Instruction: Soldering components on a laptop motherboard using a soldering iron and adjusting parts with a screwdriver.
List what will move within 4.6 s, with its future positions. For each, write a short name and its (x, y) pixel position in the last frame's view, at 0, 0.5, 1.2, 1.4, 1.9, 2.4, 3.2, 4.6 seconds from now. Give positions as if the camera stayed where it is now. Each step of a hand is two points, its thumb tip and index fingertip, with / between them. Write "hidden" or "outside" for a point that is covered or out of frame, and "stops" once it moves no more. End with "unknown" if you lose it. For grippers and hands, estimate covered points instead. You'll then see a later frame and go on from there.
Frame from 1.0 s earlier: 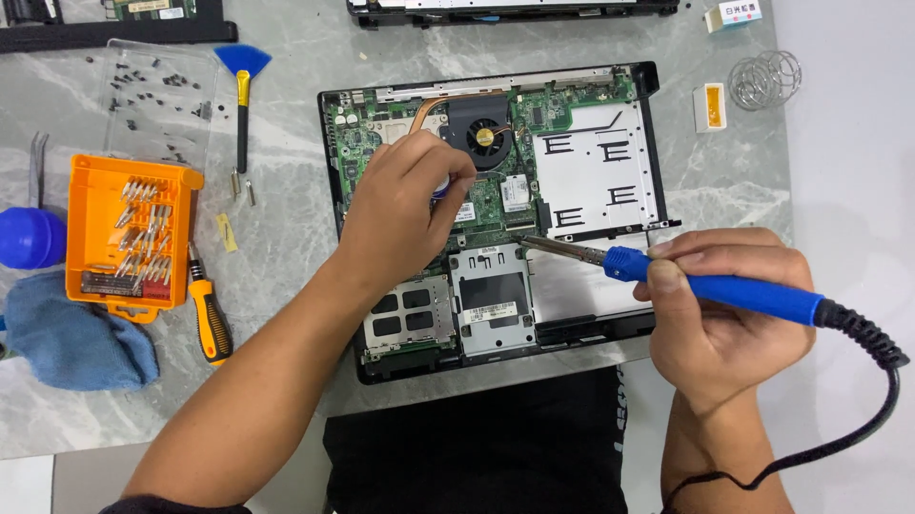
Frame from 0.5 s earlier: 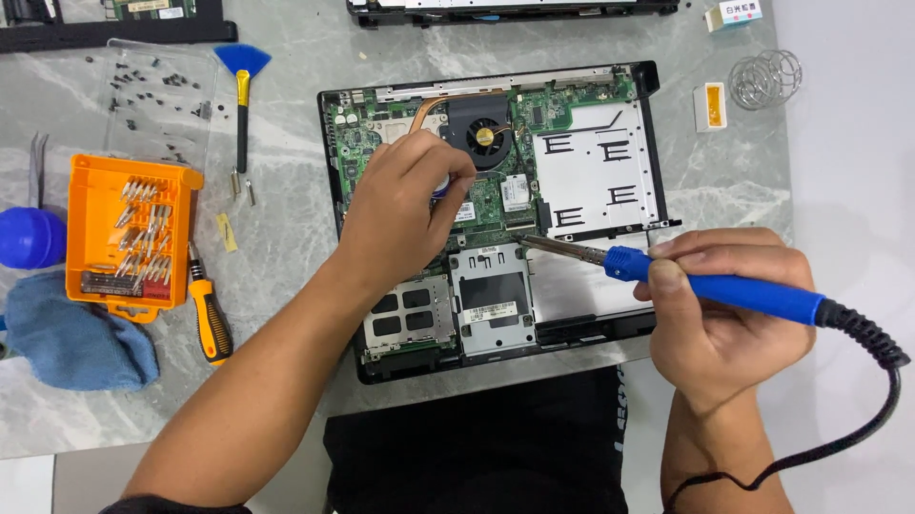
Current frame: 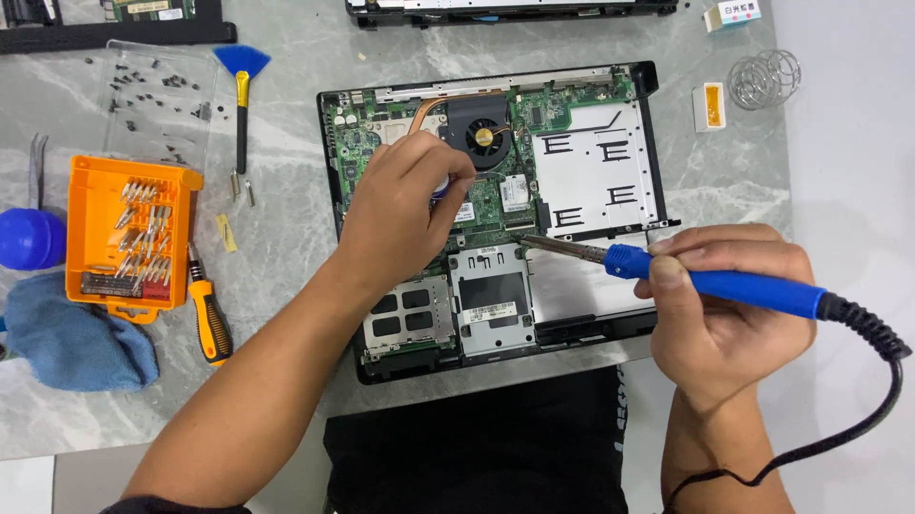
blue soldering iron: (672, 271) (686, 248) (744, 219) (750, 193) (670, 186) stops
small blue solder wire spool: (440, 186) (459, 221) (432, 198) (374, 160) (306, 99) stops
left hand: (462, 175)/(467, 180) (469, 215)/(477, 219) (457, 186)/(462, 189) (420, 145)/(412, 128) (332, 135)/(319, 67) (326, 145)/(323, 78) (331, 145)/(321, 94) (332, 144)/(323, 79)
right hand: (666, 252)/(697, 262) (686, 226)/(716, 232) (807, 207)/(779, 211) (821, 183)/(806, 171) (707, 150)/(727, 159) (710, 151)/(727, 159) (703, 152)/(723, 163) (704, 152)/(720, 164)

